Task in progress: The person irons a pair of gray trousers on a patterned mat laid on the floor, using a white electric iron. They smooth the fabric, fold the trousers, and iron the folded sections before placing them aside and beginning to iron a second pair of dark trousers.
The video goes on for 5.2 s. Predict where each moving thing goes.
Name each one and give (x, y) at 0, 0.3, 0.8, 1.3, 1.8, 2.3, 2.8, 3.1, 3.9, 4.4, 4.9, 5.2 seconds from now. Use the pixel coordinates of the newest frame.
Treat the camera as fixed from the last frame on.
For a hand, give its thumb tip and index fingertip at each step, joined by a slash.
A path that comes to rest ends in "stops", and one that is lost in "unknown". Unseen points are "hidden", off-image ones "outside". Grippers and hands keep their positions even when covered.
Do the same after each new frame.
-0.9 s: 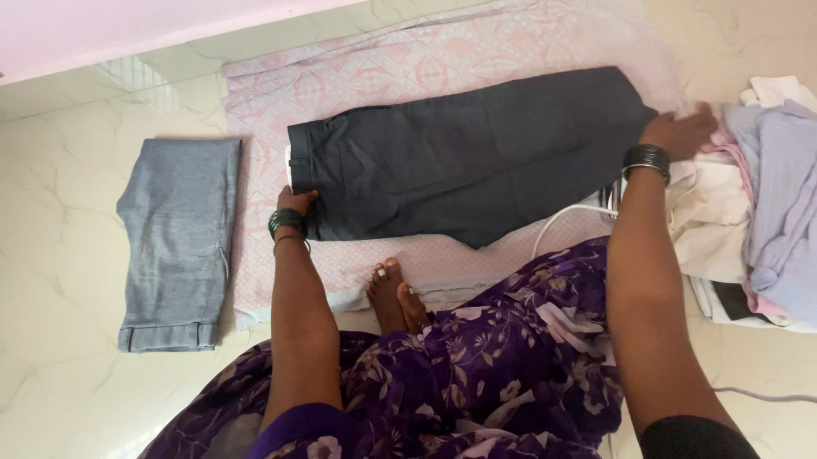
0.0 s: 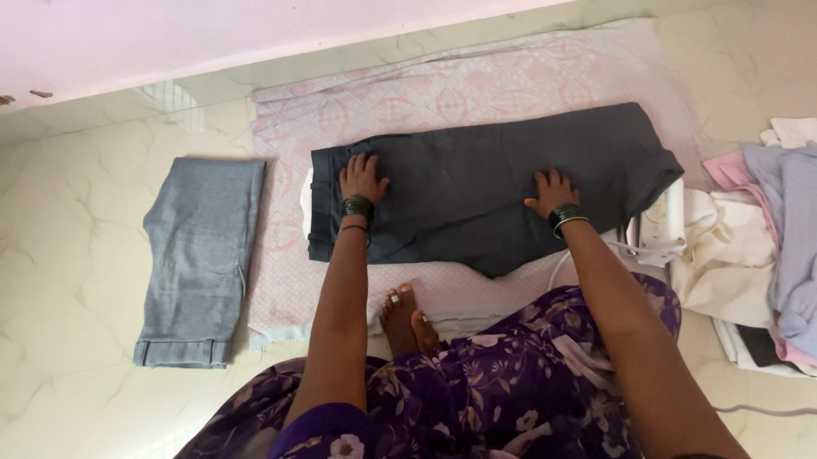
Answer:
dark charcoal trousers: (485, 189) (481, 188) (483, 198) (479, 204) (474, 212) (422, 181) (338, 181) (392, 100) (523, 158) (503, 164) (501, 161) (514, 166)
white electric iron: (657, 223) (657, 223) (657, 223) (657, 223) (657, 223) (657, 223) (657, 223) (657, 223) (657, 223) (643, 221) (629, 219) (648, 218)
left hand: (385, 181)/(372, 154) (380, 184)/(375, 133) (381, 184)/(373, 146) (368, 174)/(372, 164) (367, 172)/(366, 162) (276, 130)/(286, 104) (133, 77)/(122, 48) (119, 75)/(102, 46) (398, 283)/(410, 257) (333, 232)/(300, 236) (348, 240)/(326, 245) (351, 238)/(342, 243)
right hand: (526, 202)/(537, 173) (513, 168)/(526, 144) (517, 139)/(510, 133) (550, 168)/(532, 156) (566, 191)/(542, 179) (536, 197)/(546, 193) (559, 169)/(569, 164) (694, 37)/(695, 19) (608, 148)/(610, 146) (605, 168)/(636, 149) (640, 189)/(668, 191) (650, 192)/(662, 194)

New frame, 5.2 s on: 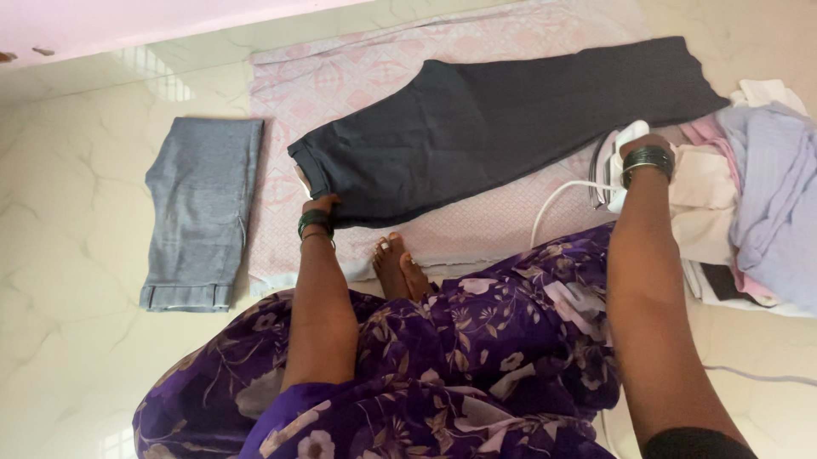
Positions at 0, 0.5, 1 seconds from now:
dark charcoal trousers: (498, 125) (473, 129) (471, 118)
white electric iron: (619, 163) (611, 158) (401, 151)
left hand: (339, 196)/(331, 203) (309, 206)/(284, 203) (271, 187)/(255, 186)
right hand: (628, 147)/(639, 150) (623, 143)/(634, 143) (416, 148)/(427, 136)

